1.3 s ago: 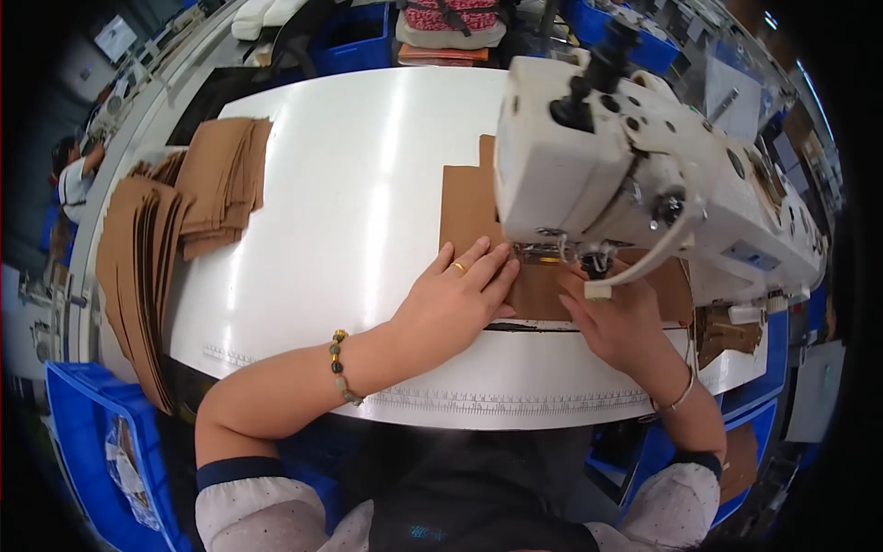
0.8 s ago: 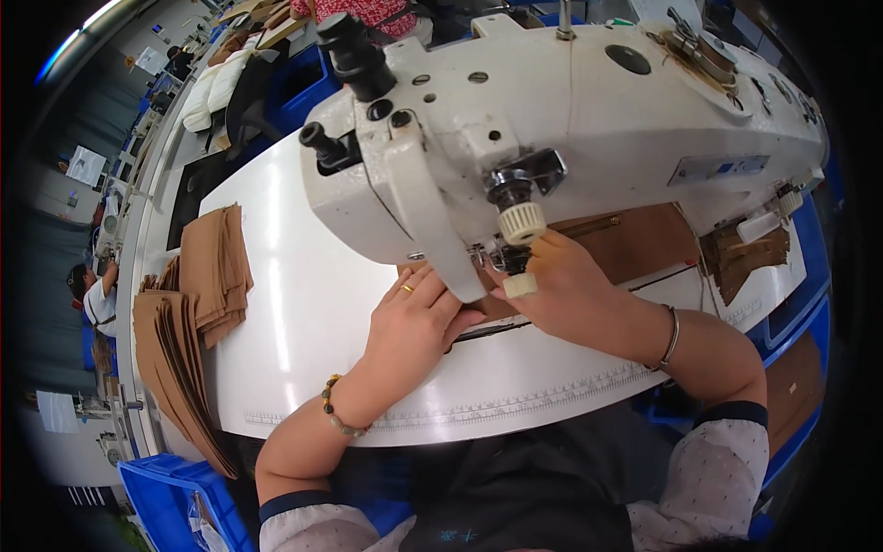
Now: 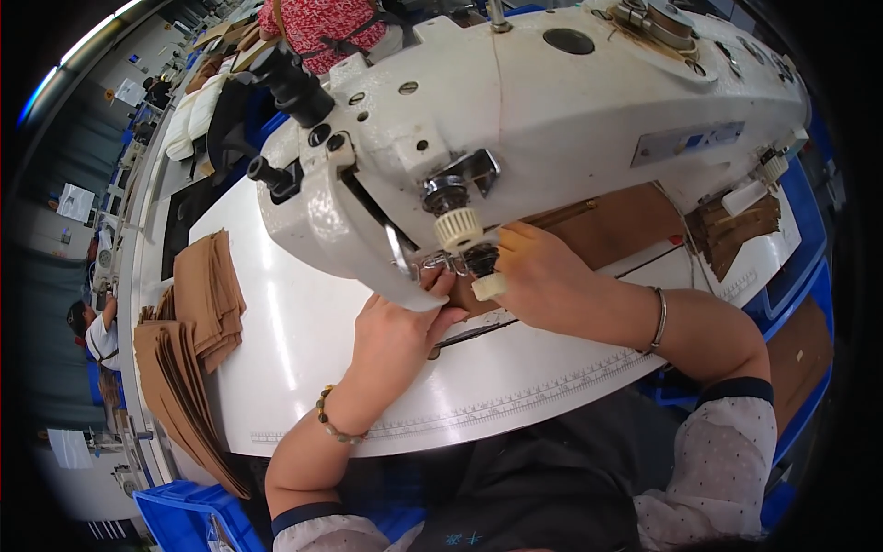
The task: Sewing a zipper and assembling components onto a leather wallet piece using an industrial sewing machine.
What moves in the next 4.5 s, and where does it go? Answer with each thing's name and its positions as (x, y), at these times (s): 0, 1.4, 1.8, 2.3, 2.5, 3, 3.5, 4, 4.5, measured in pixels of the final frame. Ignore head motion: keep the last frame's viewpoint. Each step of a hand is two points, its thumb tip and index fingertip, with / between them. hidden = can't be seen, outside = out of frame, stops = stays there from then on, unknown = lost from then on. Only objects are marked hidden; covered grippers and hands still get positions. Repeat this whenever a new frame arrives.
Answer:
brown leather panel with gold zipper: (552, 240) (548, 241) (544, 243) (546, 242) (544, 241) (550, 231) (560, 303) (528, 349) (529, 350)
left hand: (460, 312)/(437, 294) (460, 308)/(448, 277) (459, 307)/(445, 281) (452, 307)/(448, 270) (446, 307)/(442, 271) (562, 252)/(537, 209) (523, 358)/(516, 333) (449, 330)/(445, 297) (466, 338)/(446, 284)

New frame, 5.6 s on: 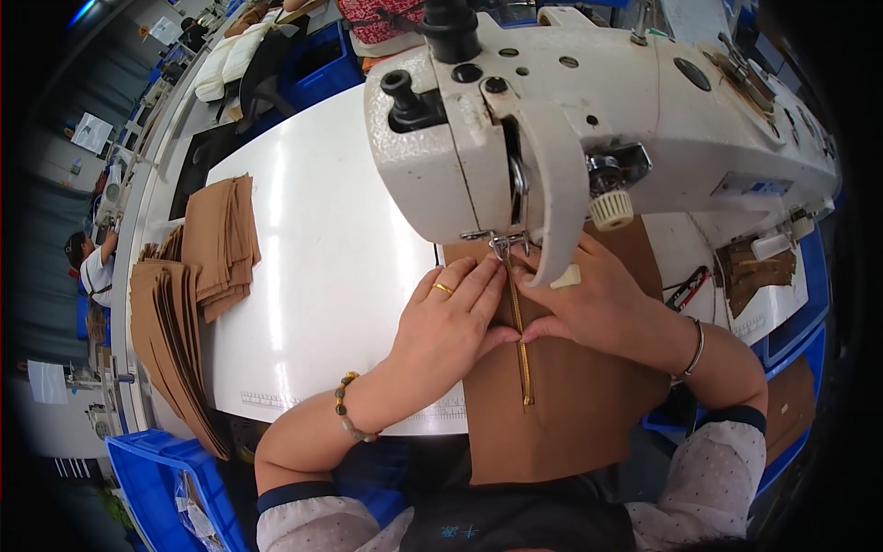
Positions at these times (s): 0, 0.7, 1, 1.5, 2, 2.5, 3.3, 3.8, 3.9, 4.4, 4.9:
brown leather panel with gold zipper: (555, 352) (554, 349) (554, 343) (554, 336) (555, 328) (554, 324) (587, 308) (585, 312) (584, 314) (556, 330) (551, 326)
left hand: (505, 337)/(502, 265) (506, 330)/(500, 261) (506, 330)/(500, 260) (506, 326)/(493, 264) (441, 353)/(433, 321) (499, 415)/(513, 395) (529, 418)/(521, 399) (531, 416)/(523, 400) (530, 419)/(522, 402) (510, 457)/(533, 422) (438, 406)/(454, 386)
right hand: (528, 338)/(523, 285) (528, 334)/(527, 282) (527, 331)/(527, 282) (532, 326)/(549, 268) (542, 448)/(517, 410) (583, 423)/(545, 395) (667, 299)/(653, 280) (627, 342)/(625, 316) (628, 342)/(627, 316) (560, 420)/(544, 392) (527, 442)/(518, 400)

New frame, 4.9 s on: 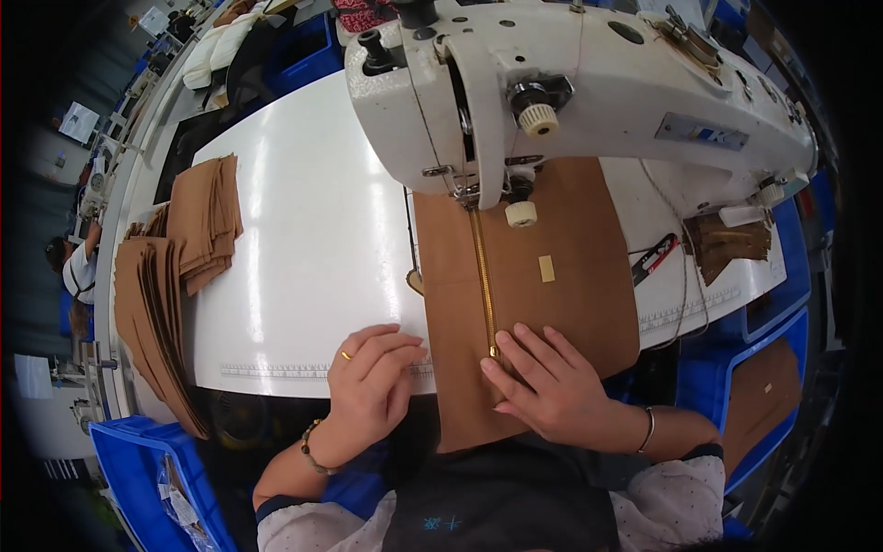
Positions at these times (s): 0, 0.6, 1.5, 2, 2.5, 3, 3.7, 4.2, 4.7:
brown leather panel with gold zipper: (521, 290) (519, 289) (521, 284) (512, 253) (513, 248) (511, 247) (509, 225) stops
left hand: (412, 368)/(426, 345) (478, 368)/(470, 289) (482, 358)/(476, 279) (477, 303)/(461, 225) (474, 306)/(459, 247) (473, 331)/(475, 268) (472, 278)/(463, 226) (476, 286)/(469, 234) (480, 297)/(469, 240)
right hand: (503, 408)/(491, 362) (502, 362)/(496, 291) (507, 355)/(496, 278) (495, 304)/(494, 244) (498, 309)/(502, 260) (503, 320)/(498, 269) (493, 279)/(502, 238) (500, 263)/(496, 227) (499, 290)/(485, 238)

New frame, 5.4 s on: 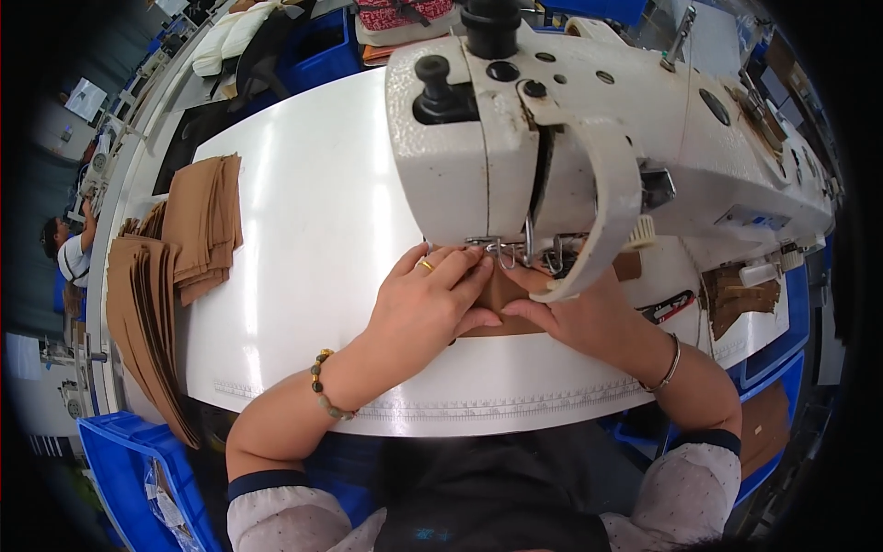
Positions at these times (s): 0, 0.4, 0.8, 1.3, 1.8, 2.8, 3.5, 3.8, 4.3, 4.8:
brown leather panel with gold zipper: (516, 276) (517, 276) (526, 271) (526, 253) (528, 254) (521, 255) (564, 293) (563, 295) (552, 276) (546, 311)
red and black thread snips: (668, 306) (668, 306) (651, 317) (662, 312) (662, 312) (662, 312) hidden hidden hidden hidden
left hand: (493, 322)/(485, 264) (493, 319)/(482, 261) (497, 314)/(483, 259) (503, 312)/(489, 260) (502, 313)/(491, 263) (567, 326)/(561, 273) (508, 413)/(495, 342) (480, 376)/(495, 338) (498, 386)/(492, 363) (474, 413)/(465, 398)
right hand: (512, 315)/(521, 271) (511, 314)/(520, 276) (662, 302)/(679, 270) (828, 219)/(821, 206) (831, 216)/(819, 201) (711, 330)/(714, 308) (687, 312)/(693, 302) (685, 346)/(694, 327) (627, 332)/(623, 305) (522, 341)/(532, 286)

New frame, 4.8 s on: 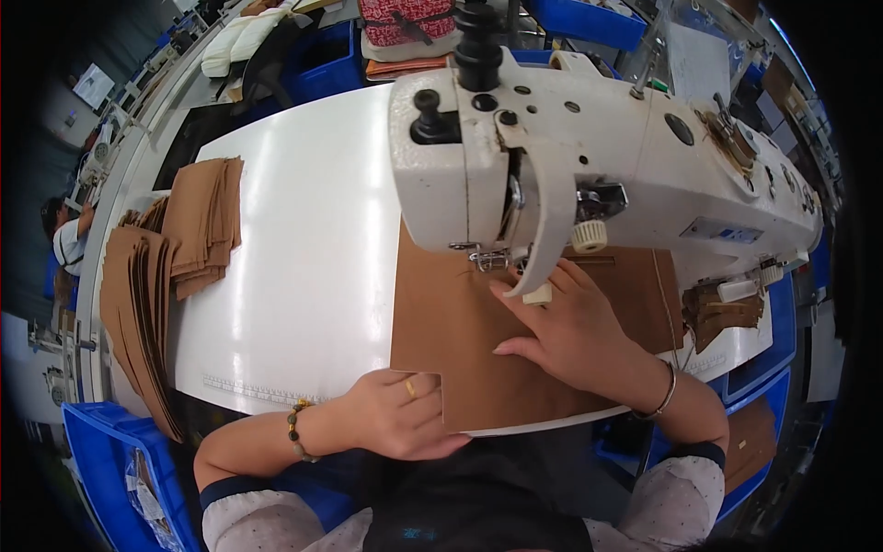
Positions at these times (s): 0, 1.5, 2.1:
left hand: (455, 416)/(447, 401) (479, 353)/(465, 279) (480, 347)/(464, 276)

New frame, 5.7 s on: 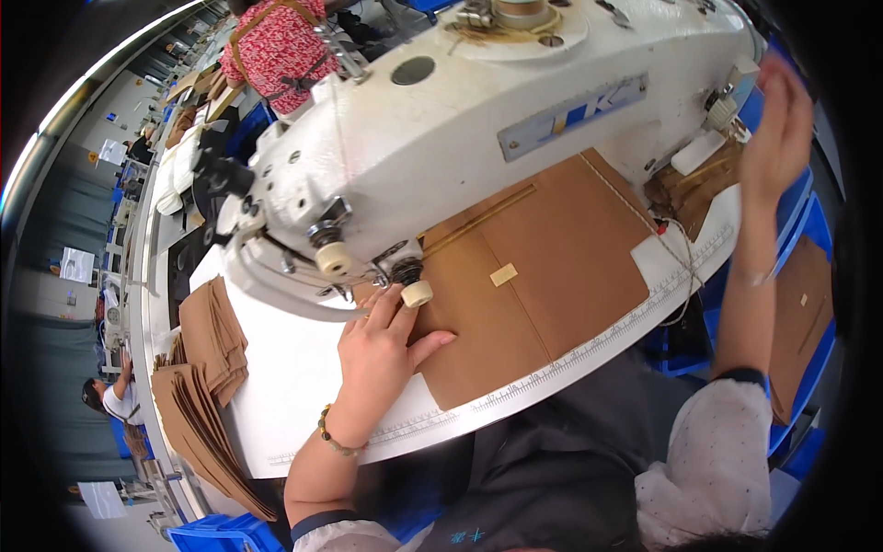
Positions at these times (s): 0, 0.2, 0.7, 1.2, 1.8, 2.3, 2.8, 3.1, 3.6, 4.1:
brown leather panel with gold zipper: (499, 269) (499, 264) (497, 274) (495, 270) (497, 259) (497, 259) (497, 259) (499, 278) (501, 378) (492, 381)
red and black thread snips: (661, 226) (661, 226) (661, 226) (661, 226) (661, 226) (661, 226) (661, 226) (661, 226) (610, 231) (463, 321)
left hand: (445, 339)/(411, 286) (448, 335)/(416, 282) (456, 333)/(419, 288) (458, 330)/(420, 281) (436, 313)/(431, 271) (430, 311)/(424, 284) (447, 326)/(423, 277) (458, 362)/(421, 305) (460, 461)/(429, 407) (468, 439)/(438, 398)

